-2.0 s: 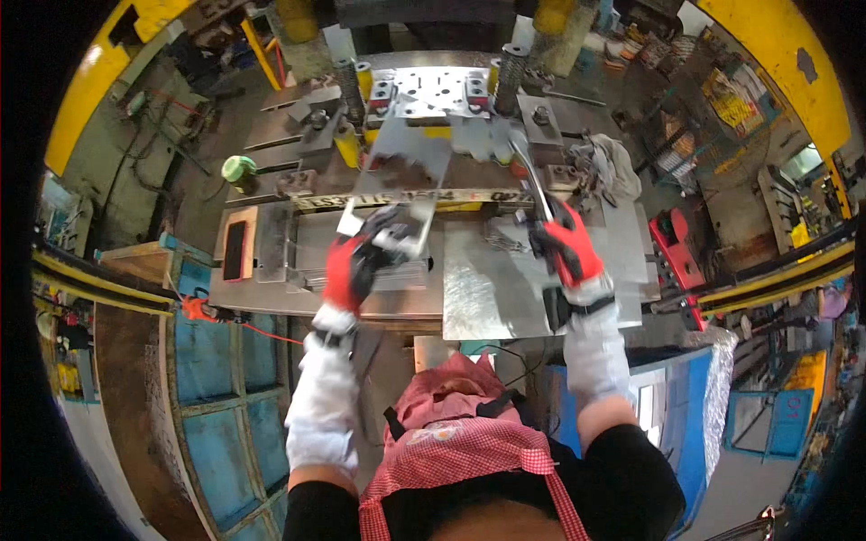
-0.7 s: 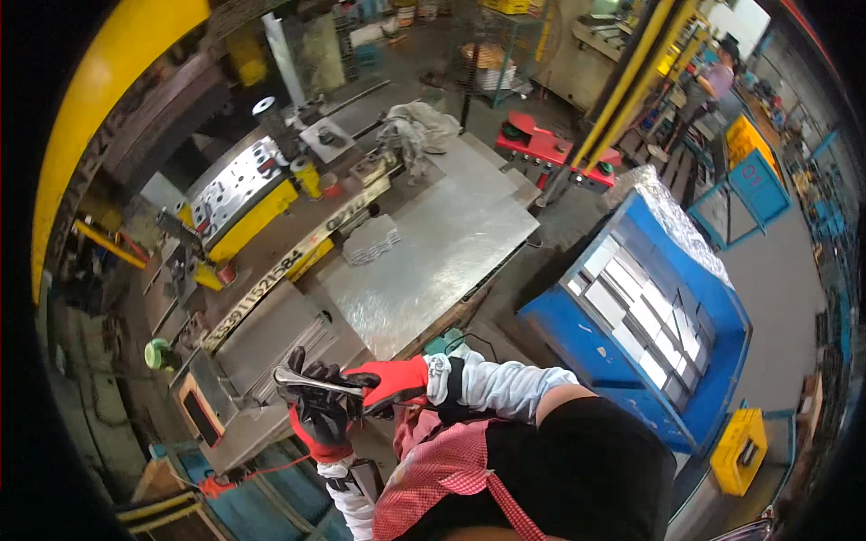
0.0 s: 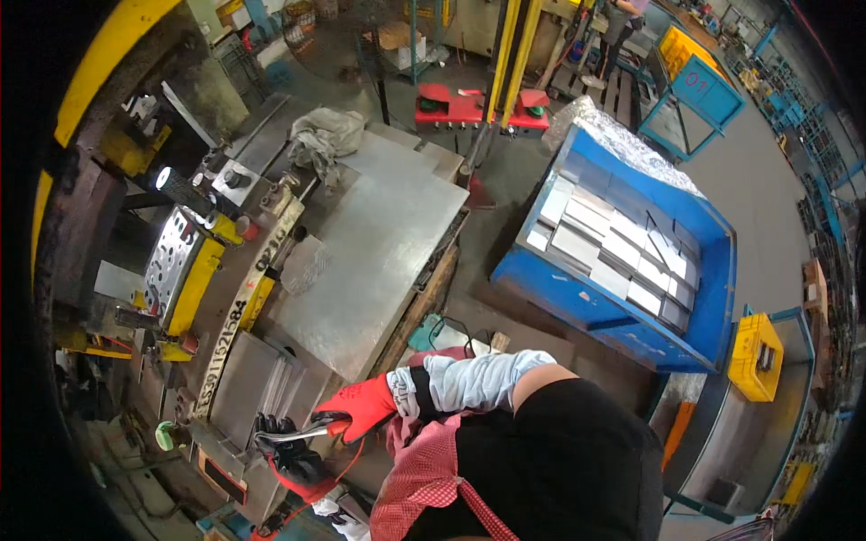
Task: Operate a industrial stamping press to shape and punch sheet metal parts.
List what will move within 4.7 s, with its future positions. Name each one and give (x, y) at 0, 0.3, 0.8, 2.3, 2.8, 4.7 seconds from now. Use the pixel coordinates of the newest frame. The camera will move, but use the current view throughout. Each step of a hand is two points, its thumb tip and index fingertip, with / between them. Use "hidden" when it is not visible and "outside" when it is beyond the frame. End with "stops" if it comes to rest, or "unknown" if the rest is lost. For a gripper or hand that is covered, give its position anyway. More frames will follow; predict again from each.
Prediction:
metal pickup wand: (295, 434) (296, 428) (316, 428) (341, 447) (347, 451) (346, 451)
left hand: (279, 448)/(263, 424) (293, 438)/(271, 420) (284, 443)/(278, 423) (313, 464)/(311, 442) (314, 470)/(312, 449) (315, 475)/(324, 454)
right hand: (348, 442)/(322, 422) (351, 433)/(328, 418) (366, 433)/(342, 417) (393, 434)/(355, 425) (392, 439)/(359, 429) (388, 443)/(358, 430)

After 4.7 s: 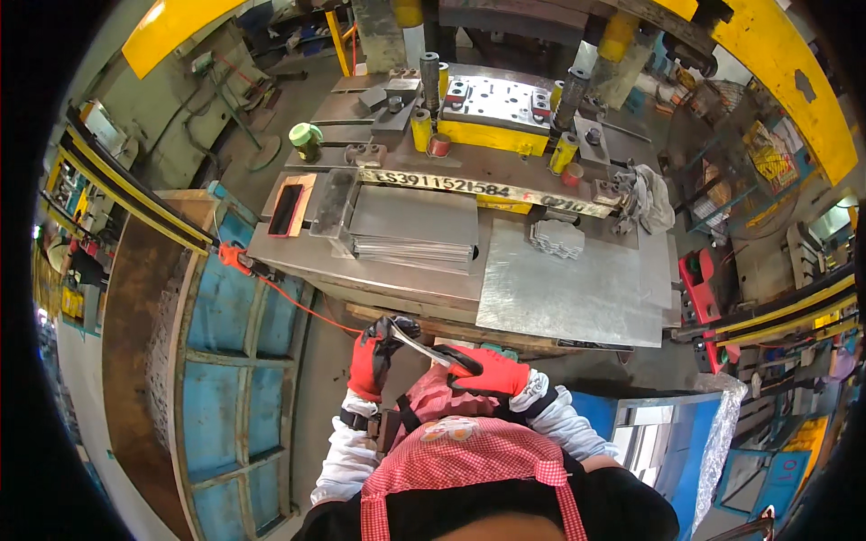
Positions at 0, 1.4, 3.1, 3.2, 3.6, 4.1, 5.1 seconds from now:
metal pickup wand: (422, 348) (424, 344) (489, 214) (486, 210) (484, 244) (539, 248) (599, 229)
rectangular metal sheet: (415, 218) (415, 218) (415, 218) (414, 210) (407, 230) (504, 155) (495, 131)
left hand: (381, 324)/(405, 325) (396, 328)/(407, 328) (373, 342)/(386, 333) (397, 313)/(412, 305) (429, 265)/(430, 259) (472, 161)/(476, 163) (478, 160)/(497, 164)
right hand: (456, 386)/(444, 350) (458, 383)/(445, 346) (504, 238)/(505, 237) (509, 248)/(504, 233) (509, 286)/(504, 267) (551, 304)/(545, 276) (581, 262)/(584, 255)

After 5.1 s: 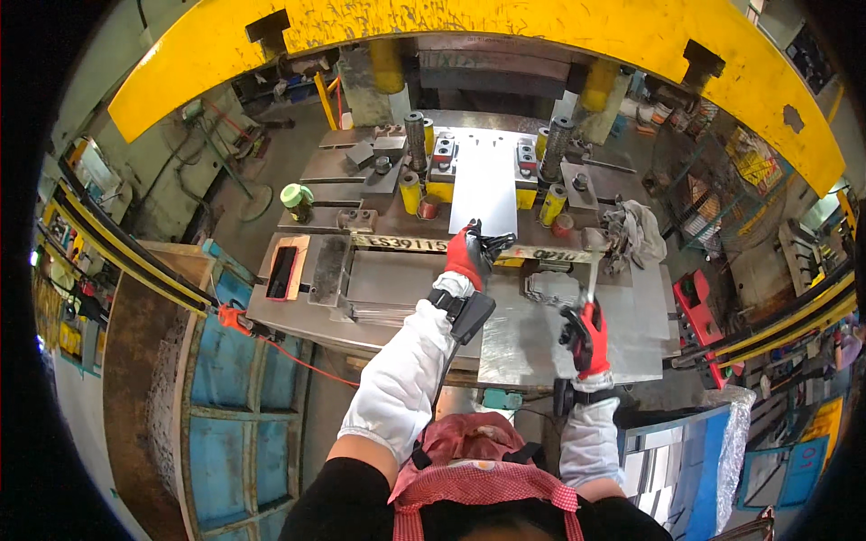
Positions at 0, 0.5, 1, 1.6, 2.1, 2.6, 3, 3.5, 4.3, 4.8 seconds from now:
metal pickup wand: (593, 277) (622, 335) (625, 334) (622, 330) (624, 329) (623, 332) (612, 283) (524, 182) (585, 322) (604, 334)
rectangular metal sheet: (484, 187) (486, 185) (489, 185) (486, 187) (486, 188) (486, 189) (484, 184) (482, 197) (486, 196) (484, 167)
flat stamped metal part: hidden hidden hidden hidden hidden hidden hidden (491, 145) (555, 285) (554, 285)
left hand: (469, 219)/(488, 222) (474, 218)/(492, 220) (474, 216)/(492, 218) (471, 215)/(488, 217) (486, 230)/(491, 217) (472, 217)/(488, 220) (475, 220)/(491, 223) (470, 220)/(490, 224) (472, 222)/(487, 225) (473, 186)/(486, 187)
right hand: (577, 312)/(579, 305) (606, 344)/(606, 348) (607, 341)/(607, 347) (606, 341)/(604, 347) (603, 342)/(603, 346) (602, 342)/(605, 341) (588, 316)/(597, 301) (529, 211)/(528, 202) (576, 354)/(578, 338) (590, 363)/(594, 351)

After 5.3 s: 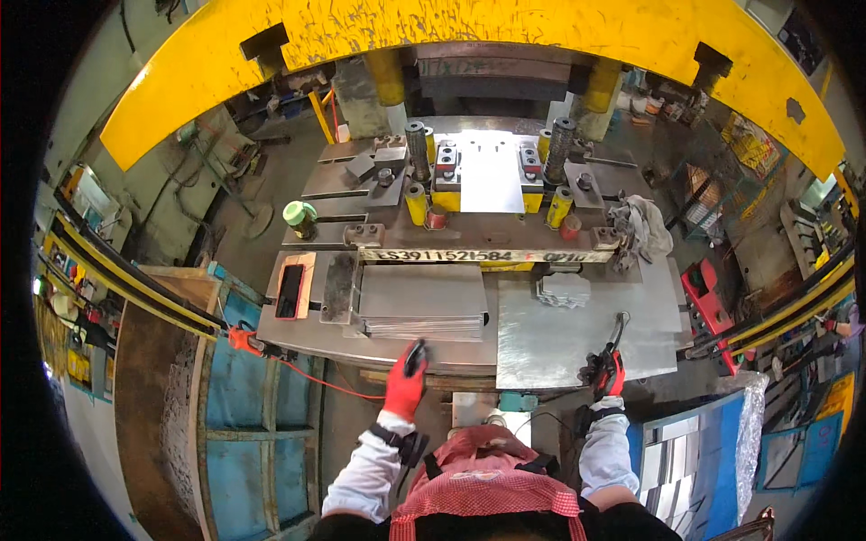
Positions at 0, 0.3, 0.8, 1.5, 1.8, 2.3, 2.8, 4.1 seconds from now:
metal pickup wand: (617, 334) (619, 331) (615, 332) (616, 331) (616, 330) (616, 332) (541, 205) (575, 301)
rectangular metal sheet: (490, 173) (490, 173) (490, 173) (490, 173) (490, 173) (490, 173) (490, 173) (455, 258)
left hand: (422, 357)/(419, 340) (400, 388)/(390, 359) (397, 377)/(390, 356) (399, 373)/(390, 358) (398, 371)/(390, 355) (397, 372)/(391, 359) (404, 385)/(389, 366) (419, 247)/(417, 238)
right hand: (610, 351)/(604, 355) (608, 350)/(606, 354) (606, 348)/(605, 353) (607, 348)/(605, 351) (606, 348)/(605, 348) (608, 350)/(604, 352) (551, 242)/(549, 229) (593, 353)/(594, 307)

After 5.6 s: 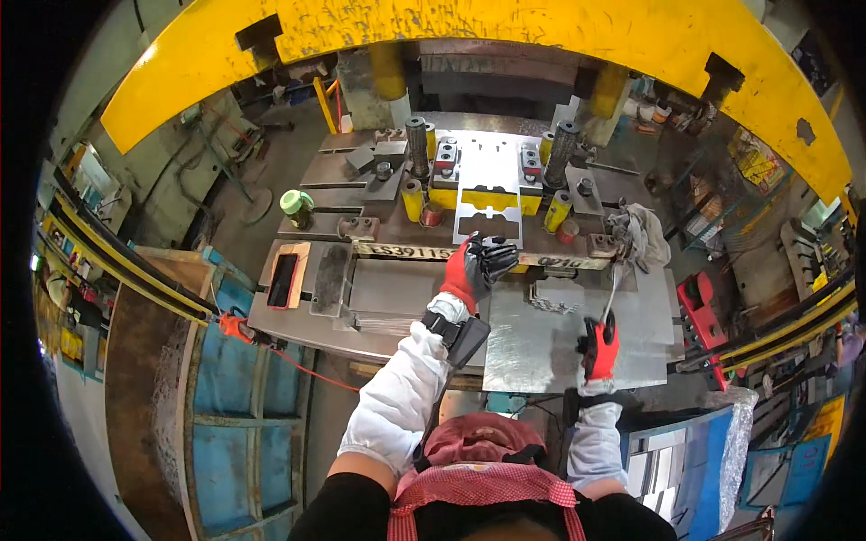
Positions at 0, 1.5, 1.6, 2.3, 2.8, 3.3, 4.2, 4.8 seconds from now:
metal pickup wand: (610, 295) (624, 335) (621, 335) (627, 334) (622, 333) (522, 197) (590, 316) (486, 281)
rectangular metal sheet: (489, 192) (491, 192) (491, 192) (491, 192) (489, 196) (485, 197) (266, 419) hidden
flat stamped metal part: hidden hidden hidden hidden (487, 160) (487, 160) (559, 295) (559, 293)
left hand: (471, 234)/(499, 237) (392, 365)/(386, 343) (393, 365)/(385, 344) (404, 355)/(392, 336) (479, 242)/(489, 236) (472, 245)/(485, 236) (272, 488)/(271, 487) (341, 392)/(348, 384)
right hand: (594, 323)/(607, 309) (608, 348)/(603, 350) (607, 348)/(603, 350) (605, 346)/(607, 346) (603, 347)/(603, 347) (530, 237)/(531, 219) (587, 348)/(584, 335) (504, 300)/(502, 297)

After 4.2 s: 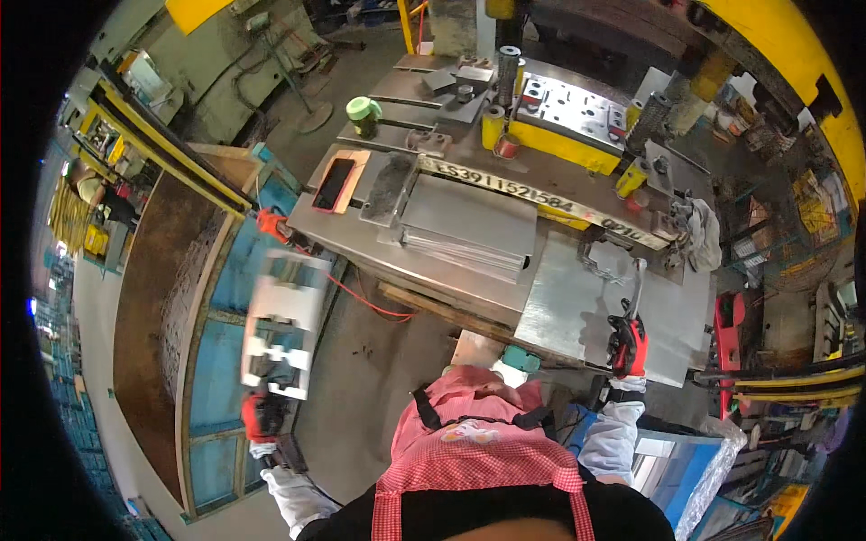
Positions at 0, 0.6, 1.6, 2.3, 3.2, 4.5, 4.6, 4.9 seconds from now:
metal pickup wand: (636, 291) (545, 226) (601, 276) (594, 214) (660, 323) (660, 322) (662, 325) (657, 317)
rectangular metal sheet: (470, 216) (470, 216) (587, 171) (575, 131) (572, 134) (570, 140) (575, 144) hidden
left hand: (273, 397)/(271, 396) (370, 308)/(379, 301) (540, 184)/(548, 187) (543, 166)/(558, 174) (543, 166)/(556, 175) (538, 164)/(549, 167) (539, 164)/(549, 166) (549, 169)/(559, 170)
right hand: (625, 322)/(625, 309) (558, 250)/(557, 247) (600, 328)/(598, 298) (607, 259)/(604, 257) (640, 328)/(639, 331) stops

